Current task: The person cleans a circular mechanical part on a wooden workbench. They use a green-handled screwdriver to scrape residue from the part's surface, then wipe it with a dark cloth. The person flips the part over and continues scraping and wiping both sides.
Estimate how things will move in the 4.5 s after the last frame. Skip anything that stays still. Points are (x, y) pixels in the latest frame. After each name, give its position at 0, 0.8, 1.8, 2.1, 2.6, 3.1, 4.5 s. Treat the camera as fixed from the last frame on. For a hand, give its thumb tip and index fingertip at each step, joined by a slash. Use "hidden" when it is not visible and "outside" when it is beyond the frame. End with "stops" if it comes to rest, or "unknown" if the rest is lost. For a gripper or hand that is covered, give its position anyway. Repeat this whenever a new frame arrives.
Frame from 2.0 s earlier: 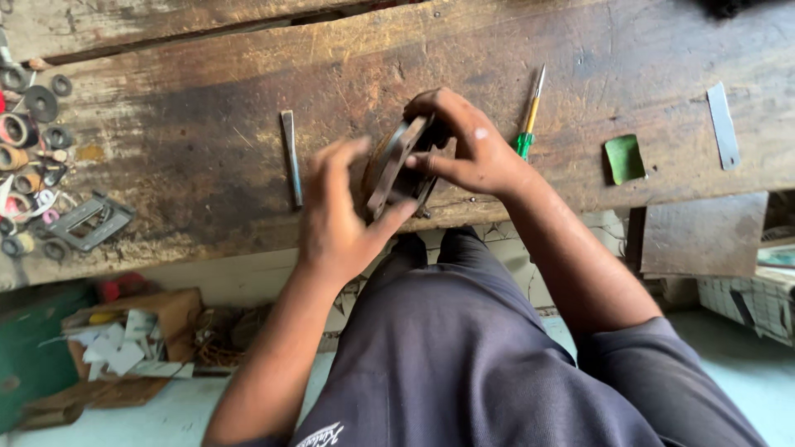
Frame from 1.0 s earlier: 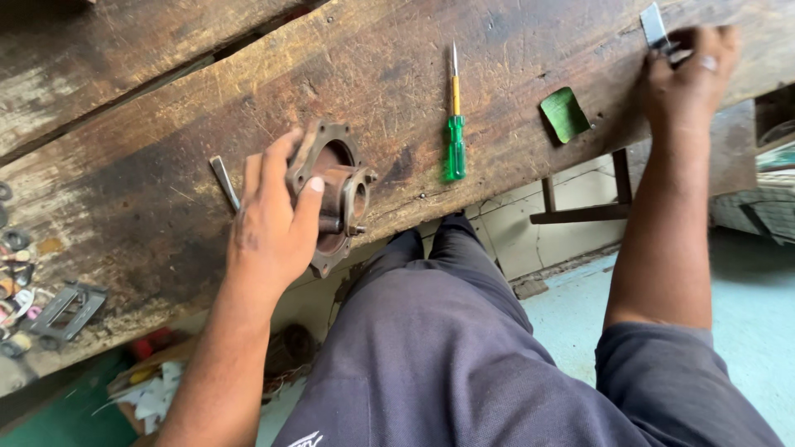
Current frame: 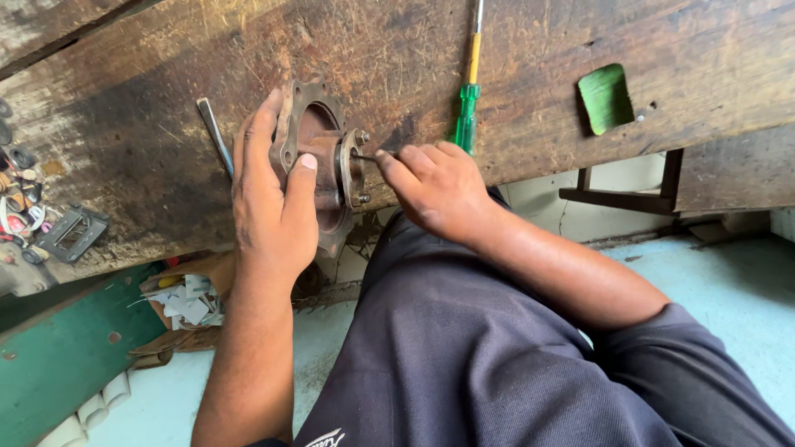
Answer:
left hand: (302, 158)/(273, 96) (304, 160)/(274, 98) (303, 158)/(278, 97) (310, 159)/(286, 95) (312, 157)/(288, 96) (318, 153)/(291, 91) (308, 151)/(284, 85)
right hand: (400, 186)/(381, 158) (394, 183)/(386, 165) (391, 191)/(390, 173) (394, 196)/(391, 175) (390, 191)/(386, 172) (400, 181)/(390, 158) (399, 175)/(376, 152)

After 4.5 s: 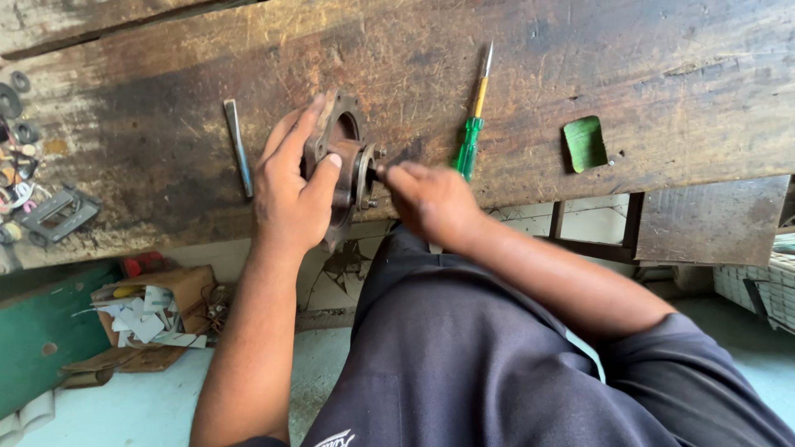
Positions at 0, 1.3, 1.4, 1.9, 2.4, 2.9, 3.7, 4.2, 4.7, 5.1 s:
round flanged metal housing: (344, 168) (350, 167) (350, 167) (356, 168) (359, 167) (348, 166) (354, 169) (345, 120) (349, 122) (361, 125)
flat steel scraper blade: (378, 175) (395, 177) (391, 174) (389, 173) (388, 177) (383, 174) (390, 169) (432, 161) (444, 149) (423, 139)
left hand: (330, 158)/(319, 99) (338, 162)/(335, 103) (341, 162)/(338, 102) (347, 162)/(342, 101) (349, 164)/(344, 104) (338, 162)/(332, 104) (347, 159)/(342, 102) (327, 125)/(294, 72) (331, 150)/(292, 95) (342, 124)/(304, 71)
right hand: (401, 195)/(384, 171) (411, 193)/(415, 177) (407, 187)/(414, 179) (402, 187)/(412, 182) (395, 189)/(407, 181) (387, 190)/(396, 180) (389, 181)/(401, 172) (428, 174)/(439, 162) (443, 161)/(452, 150) (435, 153)/(433, 138)

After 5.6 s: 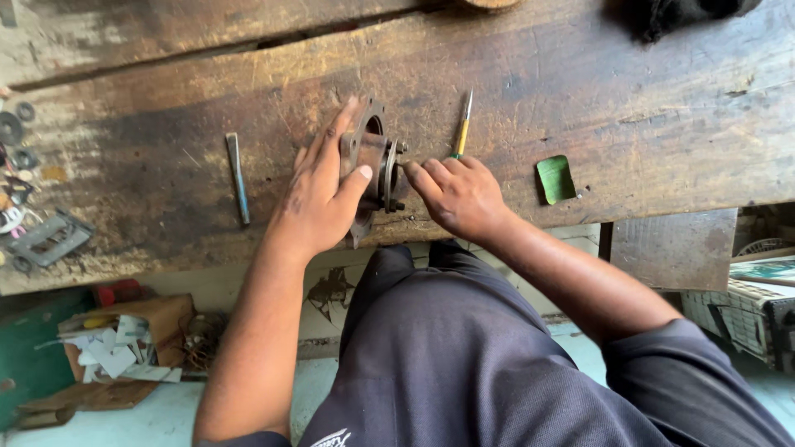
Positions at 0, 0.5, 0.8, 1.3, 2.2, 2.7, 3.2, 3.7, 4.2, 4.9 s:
round flanged metal housing: (373, 166) (374, 164) (372, 166) (367, 165) (367, 165) (365, 163) (365, 166) (355, 151) (382, 147) (379, 146)
flat steel scraper blade: (404, 166) (406, 177) (406, 178) (401, 180) (401, 170) (402, 169) (433, 195) (437, 189) (411, 151) (411, 162)
left hand: (365, 169)/(349, 99) (366, 164)/(350, 98) (361, 165)/(348, 95) (351, 167)/(342, 98) (355, 167)/(346, 97) (352, 168)/(343, 99) (371, 139)/(358, 96) (343, 167)/(315, 92) (369, 147)/(346, 91) (368, 150)/(347, 95)
right hand: (427, 186)/(413, 165) (419, 187)/(426, 177) (415, 192)/(420, 176) (412, 190)/(416, 174) (415, 183)/(423, 182) (409, 183)/(419, 172) (435, 203)/(442, 187) (440, 200)/(446, 184) (427, 175)/(425, 161) (420, 177)/(432, 166)

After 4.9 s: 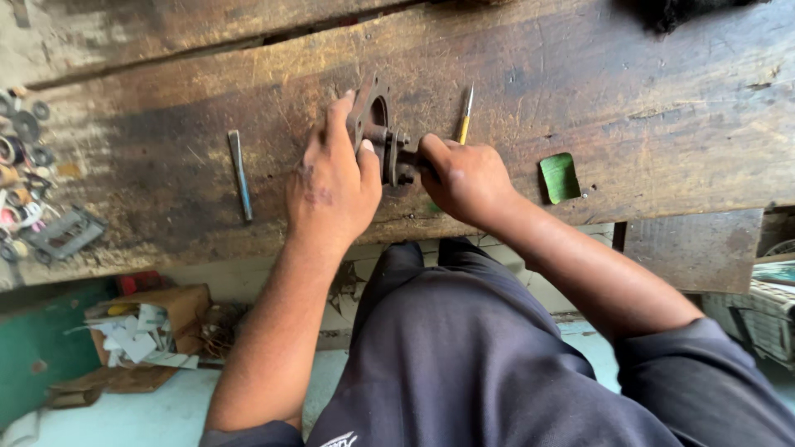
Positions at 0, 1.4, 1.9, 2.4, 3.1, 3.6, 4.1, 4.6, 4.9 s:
round flanged metal housing: (376, 143) (348, 146) (347, 145) (354, 148) (349, 147) (359, 152) (345, 149) (348, 144) (350, 140)
flat steel scraper blade: (412, 159) (427, 169) (380, 148) (393, 160) (407, 168) (428, 179) (447, 193) (448, 206) (453, 216)
left hand: (365, 147)/(343, 92) (321, 144)/(311, 106) (320, 137)/(304, 92) (328, 138)/(311, 92) (324, 141)/(306, 95) (338, 145)/(319, 95) (320, 137)/(303, 95) (325, 122)/(306, 91) (330, 120)/(306, 96)
right hand: (421, 174)/(433, 163) (437, 181)/(433, 157) (407, 174)/(390, 148) (400, 170)/(402, 154) (421, 182)/(420, 166) (442, 195)/(444, 174) (459, 208)/(459, 187) (459, 220)/(460, 199) (462, 229)/(463, 210)

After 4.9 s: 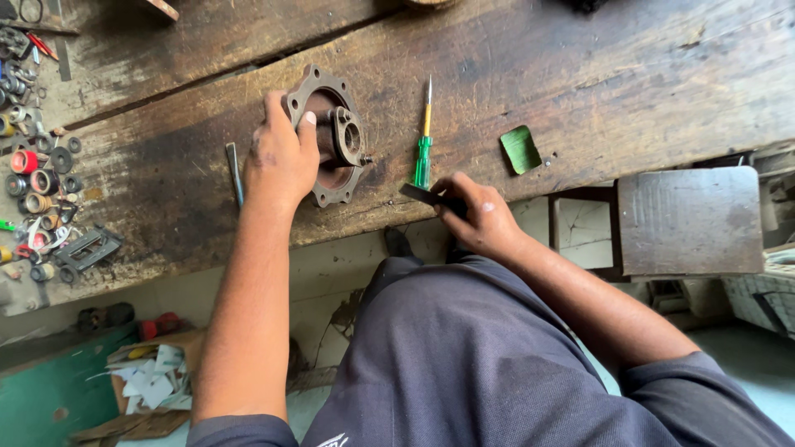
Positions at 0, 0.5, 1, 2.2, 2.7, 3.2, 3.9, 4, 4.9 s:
round flanged metal housing: (328, 135) (336, 138) (330, 142) (295, 187) (298, 212) (302, 214) (306, 203) (306, 202) (305, 182)
flat steel scraper blade: (429, 197) (428, 201) (395, 180) (371, 169) (368, 176) (336, 170) (320, 163) (320, 164) (328, 148)
left hand: (307, 117)/(286, 99) (319, 122)/(296, 93) (311, 128)/(292, 90) (275, 218)/(232, 175) (280, 248)/(235, 218) (287, 253)/(241, 223) (299, 247)/(248, 209) (299, 246)/(247, 208) (306, 226)/(247, 173)
right hand: (439, 209)/(437, 191) (439, 214)/(436, 195) (410, 198)/(400, 173) (401, 187)/(384, 163) (407, 191)/(384, 169) (367, 182)/(343, 162) (361, 183)/(331, 157) (360, 186)/(331, 159) (364, 169)/(342, 145)

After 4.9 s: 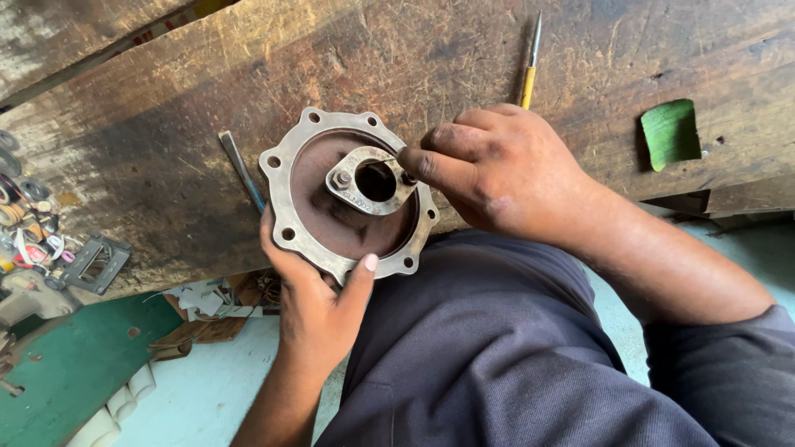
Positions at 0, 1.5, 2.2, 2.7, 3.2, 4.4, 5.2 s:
round flanged metal housing: (353, 196) (422, 141) (432, 143) (429, 135) (397, 113) (415, 188) (355, 191)
flat steel scraper blade: (388, 160) (447, 146) (458, 171) (448, 160) (437, 142) (449, 186) (400, 176)
left hand: (366, 258)/(272, 200) (382, 186)/(388, 93) (393, 183)/(406, 93) (389, 171)/(397, 76) (423, 77)/(364, 19) (424, 156)/(419, 95) (317, 150)/(320, 125)
right hand: (443, 187)/(410, 157) (481, 188)/(462, 148) (472, 194)/(458, 158) (464, 173)/(452, 142) (446, 150)/(434, 113) (455, 201)/(468, 192) (417, 179)/(430, 182)

